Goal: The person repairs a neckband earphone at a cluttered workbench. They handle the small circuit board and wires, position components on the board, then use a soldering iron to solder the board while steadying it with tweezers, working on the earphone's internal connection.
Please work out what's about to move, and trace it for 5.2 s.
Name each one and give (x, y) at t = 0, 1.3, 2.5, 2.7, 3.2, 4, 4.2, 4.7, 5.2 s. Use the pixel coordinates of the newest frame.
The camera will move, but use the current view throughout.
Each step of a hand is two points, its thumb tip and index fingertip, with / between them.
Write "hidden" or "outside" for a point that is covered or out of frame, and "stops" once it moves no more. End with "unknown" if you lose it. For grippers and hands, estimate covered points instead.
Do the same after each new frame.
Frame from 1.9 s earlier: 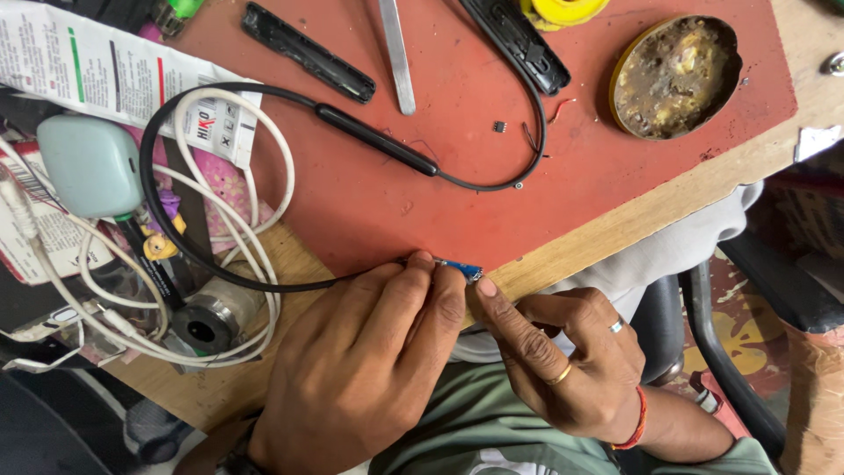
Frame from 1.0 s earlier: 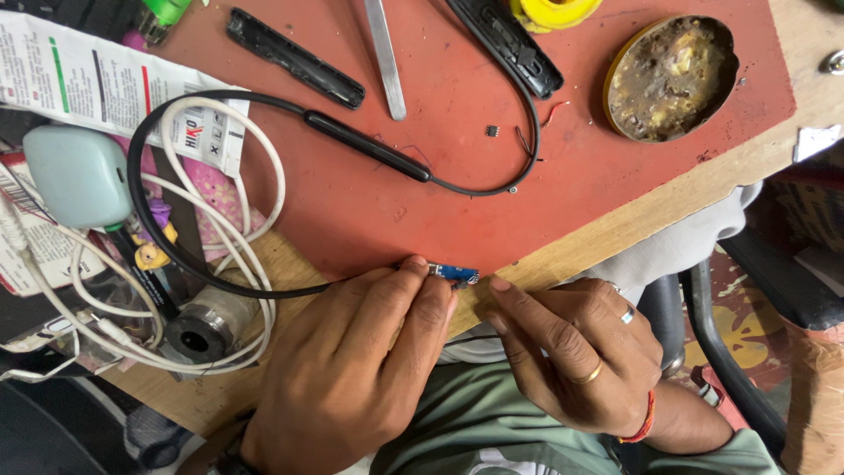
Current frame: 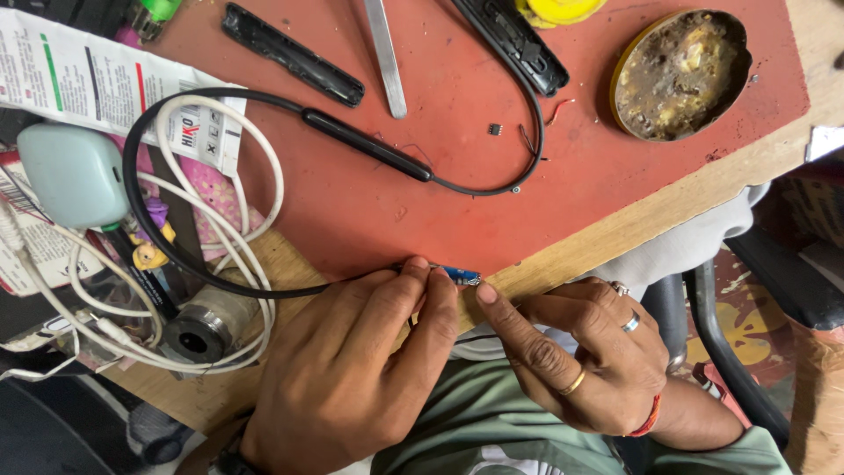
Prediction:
small blue circuit board of the neckband earphone: (458, 274) (463, 276) (467, 277) (468, 277) (470, 278) (473, 278) (474, 279) stops
left hand: (440, 301)/(433, 271) (441, 299)/(444, 266) (442, 306)/(456, 268) (440, 308)/(454, 269) (435, 309)/(452, 266) (445, 294)/(461, 274) (447, 291)/(463, 268) (440, 300)/(451, 262) (440, 309)/(443, 271)
right hand: (511, 322)/(490, 294) (513, 322)/(489, 291) (487, 292)/(510, 278) (481, 292)/(506, 276) (480, 288)/(511, 278) (488, 279)/(507, 278) (485, 275)/(504, 272) (482, 291)/(507, 286) (483, 300)/(507, 289)

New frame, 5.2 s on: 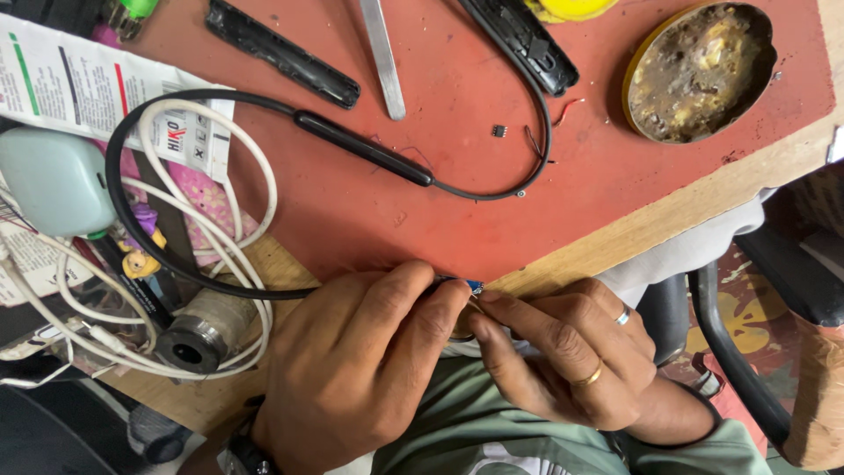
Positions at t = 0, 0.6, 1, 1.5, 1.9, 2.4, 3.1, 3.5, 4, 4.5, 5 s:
left hand: (443, 311)/(446, 273) (440, 306)/(451, 278) (443, 305)/(463, 285) (445, 307)/(463, 287) (451, 314)/(459, 292) (450, 312)/(450, 294) (444, 311)/(456, 292) (449, 312)/(444, 276) (451, 314)/(447, 275) (452, 318)/(447, 276) (445, 313)/(445, 284)
right hand: (486, 300)/(511, 290) (506, 284)/(528, 270) (500, 299)/(512, 273) (490, 297)/(506, 275) (504, 286)/(522, 276) (518, 329)/(495, 307) (519, 313)/(503, 299) (507, 324)/(495, 309) (496, 319)/(505, 307) (498, 325)/(480, 320) (494, 309)/(503, 299)

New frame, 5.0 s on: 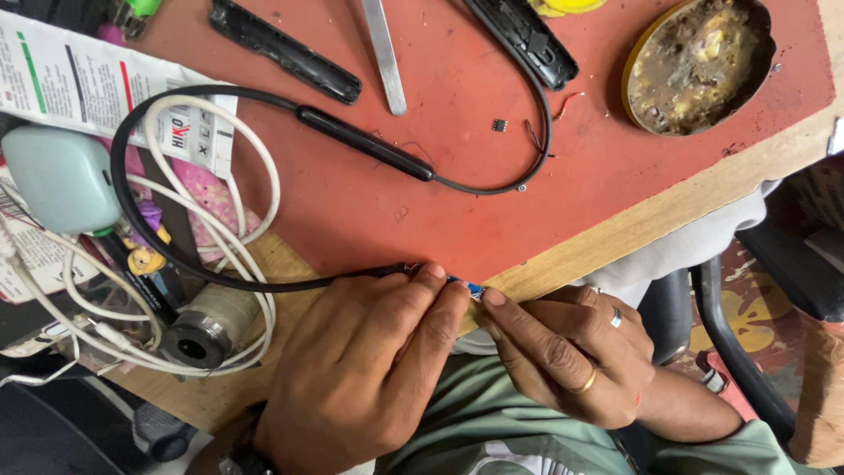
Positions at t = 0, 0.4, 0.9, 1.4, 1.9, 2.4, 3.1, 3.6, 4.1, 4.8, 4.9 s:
small blue circuit board of the neckband earphone: (470, 286) (453, 275) (452, 274) (455, 274) (455, 274) (464, 278) stops
left hand: (446, 306)/(446, 277) (443, 307)/(443, 271) (450, 306)/(443, 273) (446, 301)/(441, 264) (444, 307)/(439, 270) (444, 302)/(439, 266) stops
right hand: (495, 303)/(504, 292) (489, 299)/(501, 291) (504, 313)/(490, 295) (503, 318)/(485, 299) (503, 316)/(485, 296) (503, 316)/(485, 301) (503, 320)/(485, 301) (500, 320)/(485, 301) (494, 306)/(510, 295) (500, 306)/(498, 292) (497, 313)/(496, 296)

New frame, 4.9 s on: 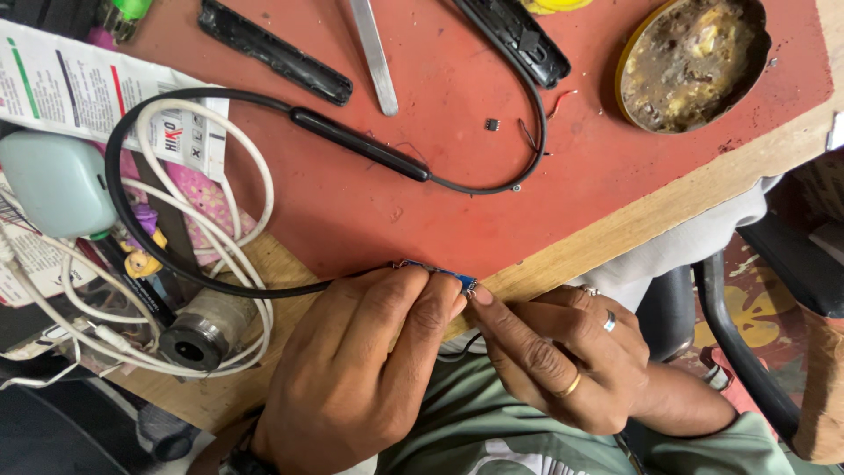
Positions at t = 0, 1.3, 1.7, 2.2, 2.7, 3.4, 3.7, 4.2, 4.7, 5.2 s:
small blue circuit board of the neckband earphone: (463, 280) (463, 279) (463, 279) (461, 279) (456, 274) (461, 274) (445, 270) (444, 272) (465, 274) (465, 275)
left hand: (455, 298)/(438, 262) (451, 300)/(442, 266) (452, 303)/(443, 272) (442, 303)/(435, 269) (431, 304)/(439, 269) (431, 305)/(443, 270) (448, 300)/(462, 273) (447, 312)/(452, 270) (445, 299)/(443, 264) (452, 290)/(443, 260)
right hand: (495, 311)/(492, 295) (500, 294)/(493, 277) (490, 292)/(498, 283) (490, 283)/(498, 276) (503, 278)/(509, 270) (507, 299)/(495, 286) (515, 310)/(497, 294) (513, 307)/(496, 293) (502, 311)/(489, 295) (494, 300)/(510, 288)

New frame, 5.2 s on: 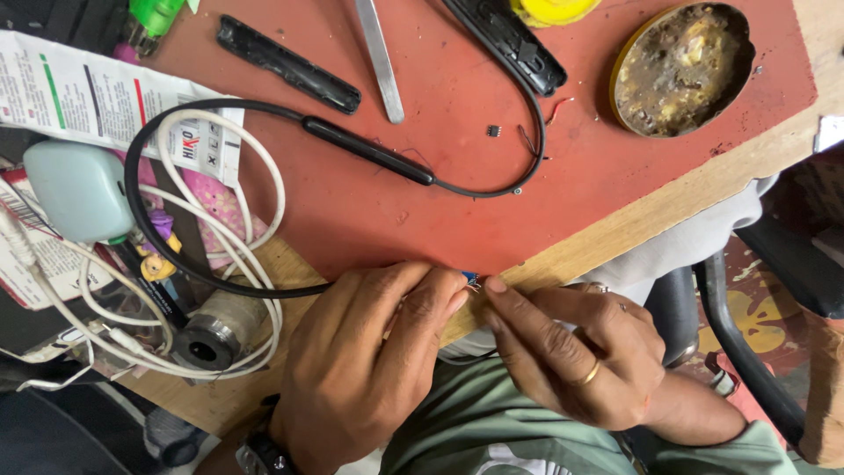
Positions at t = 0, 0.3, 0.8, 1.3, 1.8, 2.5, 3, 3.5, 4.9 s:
small blue circuit board of the neckband earphone: (468, 276) (470, 276) (470, 276) (469, 275) (468, 274) (465, 275) (460, 271) (444, 267) (470, 266)
left hand: (456, 290)/(447, 260) (458, 288)/(448, 258) (459, 296)/(453, 260) (453, 303)/(453, 260) (482, 307)/(453, 270) (450, 296)/(448, 268) (442, 301)/(454, 269) (431, 310)/(458, 266) (448, 300)/(452, 268)
right hand: (496, 301)/(512, 288) (478, 286)/(509, 279) (484, 296)/(495, 295) (470, 302)/(481, 296) (484, 320)/(479, 310) (497, 311)/(497, 294) (493, 324)/(478, 299) (501, 322)/(474, 292) (705, 123)/(718, 53)

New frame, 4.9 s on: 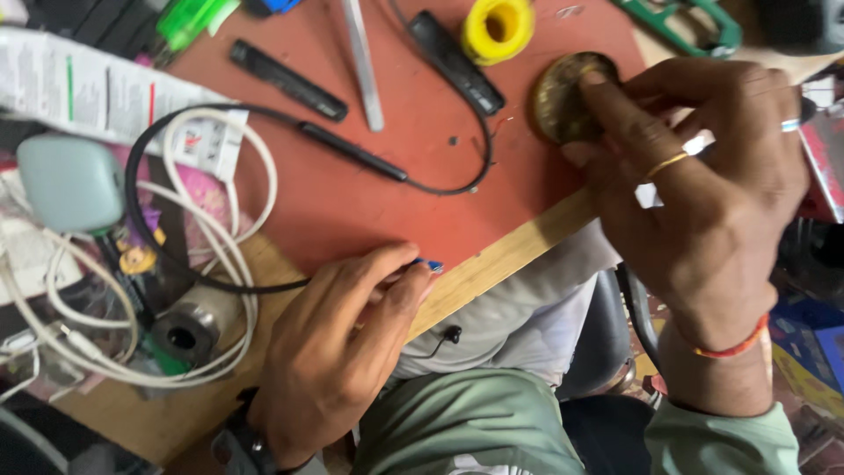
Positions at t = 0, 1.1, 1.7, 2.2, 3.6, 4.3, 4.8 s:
left hand: (412, 297)/(417, 265) (420, 278)/(417, 257) (416, 284)/(415, 254) (409, 291)/(417, 255) (413, 296)/(417, 254) (412, 285)/(420, 252) (408, 291)/(418, 251)
right hand: (602, 153)/(601, 101) (579, 139)/(593, 75) (473, 275)/(477, 257) (459, 265)/(455, 252) (475, 274)/(505, 257) (449, 273)/(482, 278) (454, 270)/(471, 256)

